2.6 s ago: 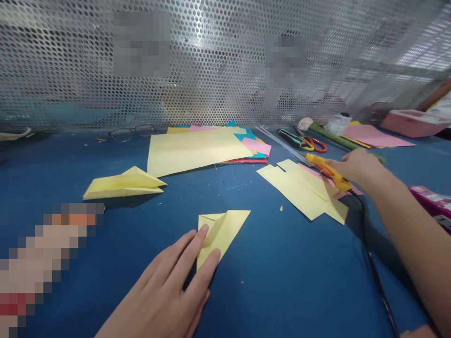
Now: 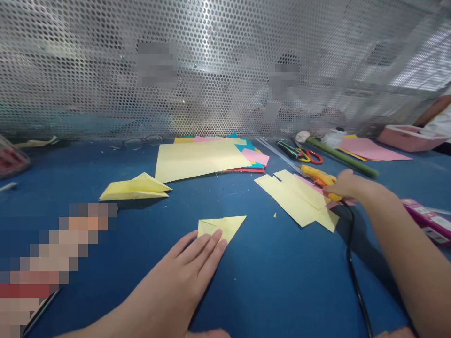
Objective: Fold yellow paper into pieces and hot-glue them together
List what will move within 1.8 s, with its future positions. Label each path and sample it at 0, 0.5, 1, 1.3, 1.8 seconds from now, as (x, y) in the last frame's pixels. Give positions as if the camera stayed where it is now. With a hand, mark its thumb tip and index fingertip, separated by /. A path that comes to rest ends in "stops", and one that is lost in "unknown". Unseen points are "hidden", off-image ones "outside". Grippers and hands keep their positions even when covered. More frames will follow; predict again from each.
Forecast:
yellow hot glue gun: (323, 178) (330, 174) (330, 171) (329, 170) (328, 168)
folded yellow paper triangle: (221, 230) (221, 230) (219, 239) (190, 184) (139, 189)
left hand: (224, 336)/(229, 245) (214, 311)/(216, 253) (217, 243)/(209, 244) (175, 184)/(181, 174) (146, 183)/(143, 180)
right hand: (320, 180)/(328, 177) (327, 179)/(337, 176) (331, 170)/(342, 165) (328, 170)/(337, 166) (320, 172)/(327, 168)

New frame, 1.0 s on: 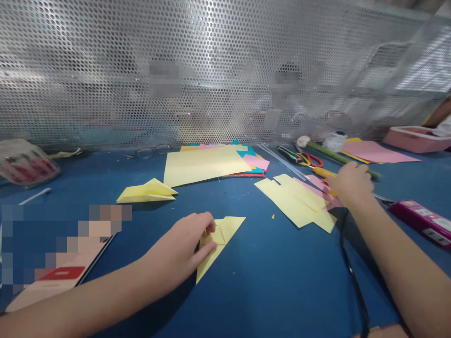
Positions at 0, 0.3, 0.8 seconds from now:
folded yellow paper triangle: (220, 236) (194, 187) (152, 192)
left hand: (218, 239)/(211, 240) (182, 186)/(187, 178) (157, 186)/(155, 185)
right hand: (328, 173)/(339, 168) (326, 173)/(335, 169) (318, 176)/(325, 172)

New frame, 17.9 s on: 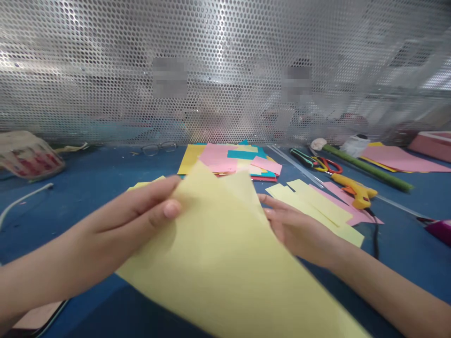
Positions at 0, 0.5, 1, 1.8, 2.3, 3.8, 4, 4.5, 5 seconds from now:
large yellow paper sheet: (222, 258) (234, 279) (233, 281) (225, 280) (226, 282) (239, 283) (232, 284) (235, 286) (241, 286)
right hand: (259, 211)/(245, 203) (268, 228)/(260, 232) (278, 227)/(276, 235) (278, 248)/(274, 248) (277, 247)/(275, 247) (273, 221)/(273, 223) (279, 240)/(278, 237) (285, 245)/(288, 244) (290, 239)/(293, 238)

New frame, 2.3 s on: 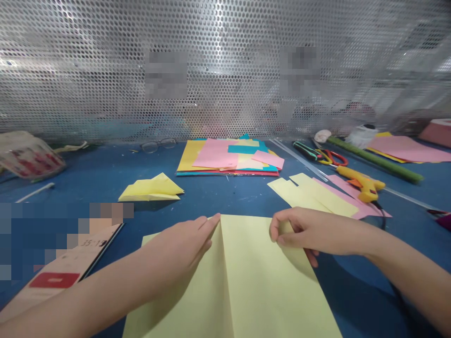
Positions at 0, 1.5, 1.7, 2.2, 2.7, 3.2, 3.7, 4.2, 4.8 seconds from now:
large yellow paper sheet: (228, 279) (240, 280) (233, 281) (237, 283) (243, 282) (244, 271) (241, 280) (243, 276) (244, 275)
left hand: (206, 236)/(217, 221) (218, 293)/(216, 225) (219, 293)/(219, 225) (222, 292)/(225, 233) (210, 306)/(234, 262) outside/(232, 246) outside/(233, 245) outside/(225, 250) outside/(227, 245)
right hand: (279, 243)/(277, 243) (275, 216)/(275, 219) (281, 236)/(281, 233) (288, 241)/(291, 239) (292, 235)/(295, 234) (273, 199)/(273, 196) (293, 243)/(289, 236) (285, 223)/(287, 220) (288, 226)/(287, 222)

